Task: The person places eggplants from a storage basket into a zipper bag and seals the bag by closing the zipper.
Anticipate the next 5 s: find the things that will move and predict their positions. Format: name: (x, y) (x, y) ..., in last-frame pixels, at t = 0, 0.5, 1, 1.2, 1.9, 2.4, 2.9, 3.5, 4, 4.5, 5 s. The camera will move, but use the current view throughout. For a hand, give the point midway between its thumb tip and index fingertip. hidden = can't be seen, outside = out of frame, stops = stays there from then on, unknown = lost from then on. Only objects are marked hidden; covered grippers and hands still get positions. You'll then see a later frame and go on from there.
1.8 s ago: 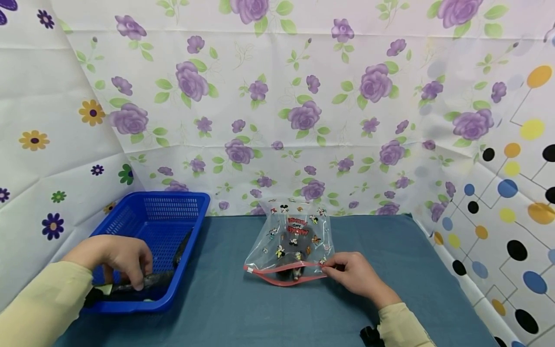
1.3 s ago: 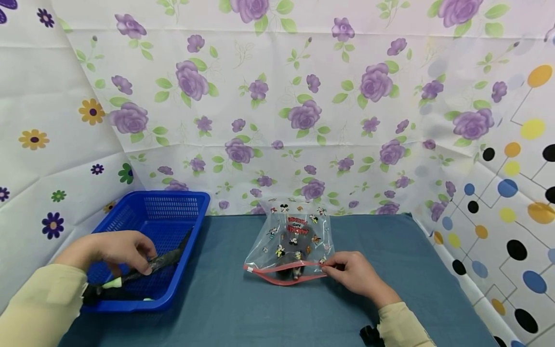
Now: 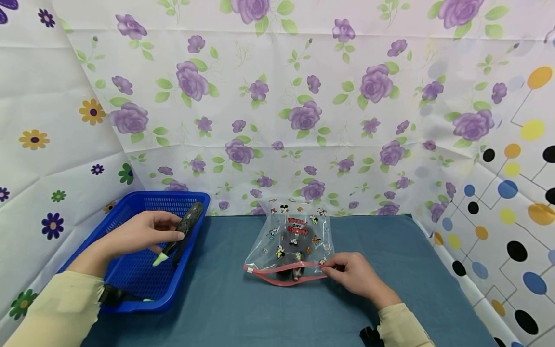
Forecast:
dark eggplant with green stem: (179, 232) (191, 228) (200, 222) (206, 221) (231, 228) (246, 239) (255, 254) (258, 267) (262, 279) (262, 285) (261, 291)
left hand: (181, 226) (193, 224) (201, 218) (204, 215) (230, 222) (245, 235) (254, 247) (258, 260) (263, 274) (263, 281) (262, 288)

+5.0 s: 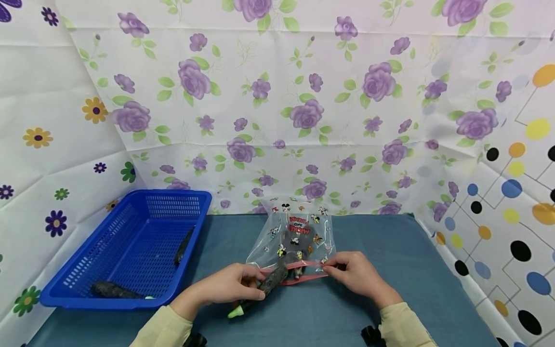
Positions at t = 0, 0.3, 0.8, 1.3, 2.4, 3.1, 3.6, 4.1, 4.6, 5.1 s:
dark eggplant with green stem: (262, 289) (260, 292) (256, 294) (256, 293) (262, 288) (263, 286) (267, 283) (265, 285) (269, 276) (272, 266)

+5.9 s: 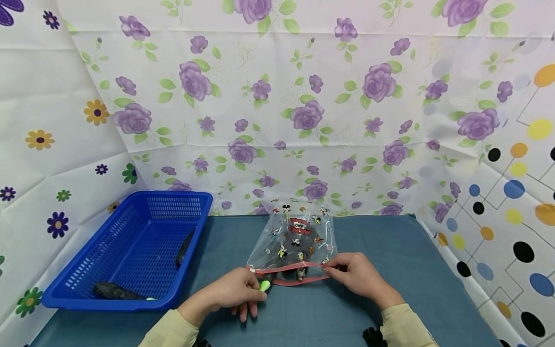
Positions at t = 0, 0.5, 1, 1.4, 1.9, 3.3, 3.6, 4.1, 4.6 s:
dark eggplant with green stem: (274, 264) (276, 261) (277, 258) (279, 256) (280, 252) stops
left hand: (259, 298) (261, 294) (261, 289) (265, 285) (267, 282) (262, 280) (262, 281) (258, 262) (239, 234)

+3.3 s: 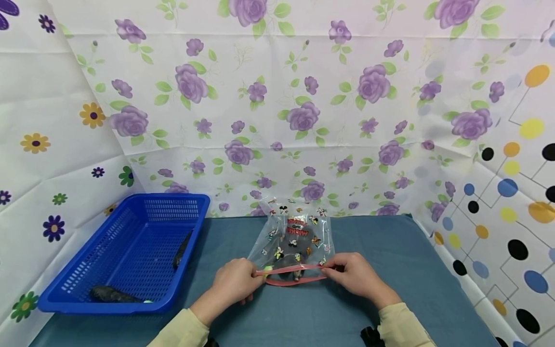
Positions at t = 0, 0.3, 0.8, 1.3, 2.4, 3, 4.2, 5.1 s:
left hand: (260, 281) (260, 282) (255, 263) (236, 235) (193, 199) (183, 220) (184, 248) (183, 249)

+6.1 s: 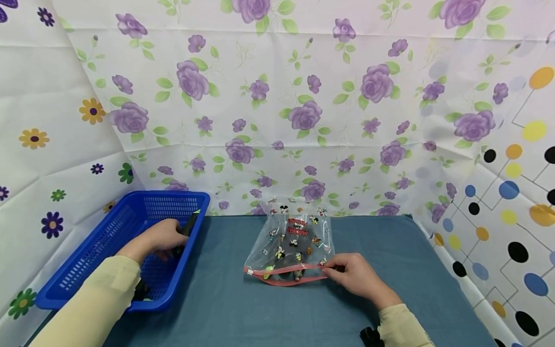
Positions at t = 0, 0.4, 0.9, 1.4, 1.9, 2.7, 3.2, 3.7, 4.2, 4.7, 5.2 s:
curved dark eggplant with green stem: (186, 233) (187, 227) (187, 220) (186, 212) (188, 205) (196, 194) (208, 192) (221, 196) (241, 211) (253, 223) (266, 238)
left hand: (187, 238) (186, 233) (185, 223) (184, 216) (187, 209) (196, 199) (210, 198) (222, 202) (241, 216) (252, 227) (262, 240)

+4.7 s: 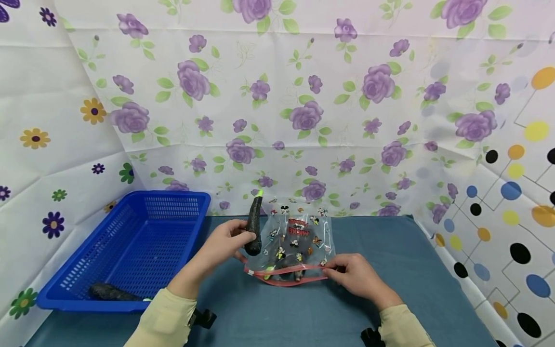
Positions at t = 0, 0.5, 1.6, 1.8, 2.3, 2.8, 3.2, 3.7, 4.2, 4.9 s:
curved dark eggplant with green stem: (254, 224) (266, 238) (286, 268) (286, 271) (287, 280) (288, 288) (285, 293) (286, 294) (291, 290) (295, 291)
left hand: (252, 227) (263, 240) (282, 269) (283, 271) (283, 279) (282, 289) (277, 295) (283, 289) (287, 289) (291, 293)

